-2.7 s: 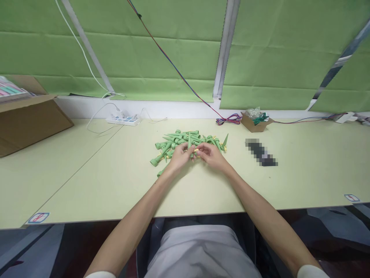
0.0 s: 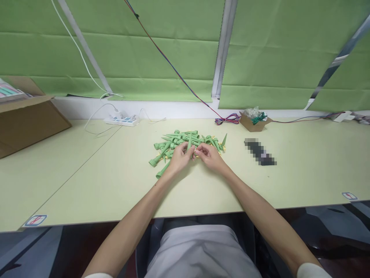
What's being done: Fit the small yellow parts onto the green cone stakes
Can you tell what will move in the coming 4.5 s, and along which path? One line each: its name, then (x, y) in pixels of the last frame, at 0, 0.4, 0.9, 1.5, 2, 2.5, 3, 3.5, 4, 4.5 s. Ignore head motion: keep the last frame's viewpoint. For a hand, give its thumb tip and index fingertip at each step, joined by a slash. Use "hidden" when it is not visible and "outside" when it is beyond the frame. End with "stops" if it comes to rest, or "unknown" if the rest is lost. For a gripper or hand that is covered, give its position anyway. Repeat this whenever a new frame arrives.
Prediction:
green cone stake: (189, 144) (189, 144) (190, 143) (194, 146) (197, 152) (219, 140) (217, 143) stops
left hand: (199, 146)/(195, 151) (198, 146)/(195, 151) (196, 147)/(195, 152) (198, 151)/(194, 155) (201, 157)/(197, 160) stops
right hand: (195, 151)/(197, 154) (194, 151)/(197, 155) (194, 151)/(197, 156) (201, 142)/(201, 144) (197, 147)/(200, 150) (216, 137)/(214, 138) (215, 144)/(214, 143) (216, 148)/(216, 148) (210, 144)/(205, 137) (212, 145)/(205, 139)

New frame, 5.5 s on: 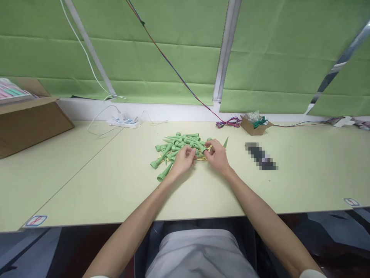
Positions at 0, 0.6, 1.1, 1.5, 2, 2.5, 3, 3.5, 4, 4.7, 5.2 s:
green cone stake: (200, 146) (192, 156) (193, 172) stops
left hand: (196, 149)/(194, 154) (191, 148)/(186, 149) (195, 163)/(192, 163) (194, 167)/(193, 166) (193, 163)/(193, 165) (192, 160)/(193, 164) (195, 155)/(193, 160) (195, 155)/(193, 161) (197, 157)/(197, 160) (198, 154)/(199, 157) (200, 152)/(199, 156)
right hand: (207, 151)/(204, 148) (197, 165)/(193, 156) (205, 158)/(201, 159) (205, 159)/(201, 160) (204, 160)/(201, 161) (203, 160)/(200, 160) (202, 160)/(198, 160) (200, 161)/(199, 163) (201, 151)/(202, 153) (202, 149)/(203, 151) (200, 148)/(201, 152)

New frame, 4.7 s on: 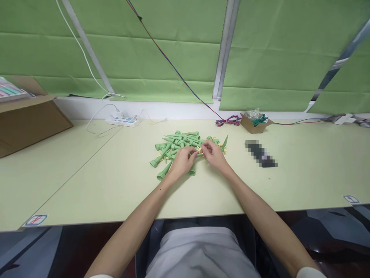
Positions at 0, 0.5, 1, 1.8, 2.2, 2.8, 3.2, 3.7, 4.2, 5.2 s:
green cone stake: (192, 171) (192, 171) (192, 171) (192, 171) (192, 171) (194, 172) (196, 163) (190, 154) (193, 155) (194, 157)
left hand: (197, 152)/(199, 155) (199, 150)/(199, 155) (199, 148)/(198, 153) (195, 154)/(194, 157) (194, 161)/(192, 162) (195, 166)/(197, 161) (196, 160)/(198, 155) (189, 144)/(188, 148) (191, 145)/(188, 149) (194, 146)/(191, 150)

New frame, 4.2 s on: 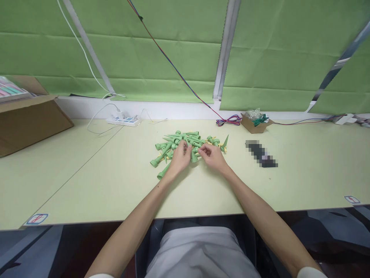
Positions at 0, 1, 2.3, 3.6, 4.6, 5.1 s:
green cone stake: (193, 155) (195, 157) (195, 150) (199, 149) stops
small yellow part: (199, 150) (199, 151) (205, 142) stops
left hand: (192, 145)/(189, 149) (195, 146)/(191, 150) (200, 144)/(201, 156) (199, 142)/(199, 154) (200, 153)/(201, 149) (201, 144)/(203, 157)
right hand: (198, 151)/(200, 154) (198, 152)/(201, 155) (204, 142)/(207, 147) (204, 142)/(205, 147) (202, 143)/(206, 150) (204, 142)/(206, 147)

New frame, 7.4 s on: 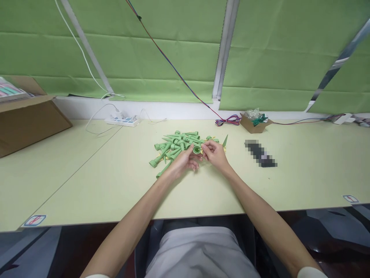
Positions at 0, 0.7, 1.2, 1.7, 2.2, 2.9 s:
green cone stake: (197, 150) (199, 146) (200, 145) (197, 150) (201, 156) (199, 146)
left hand: (196, 143)/(202, 156) (203, 152)/(201, 155) (202, 151)/(200, 149) (196, 144)/(200, 164) (202, 148)/(200, 159) (202, 152)/(197, 149)

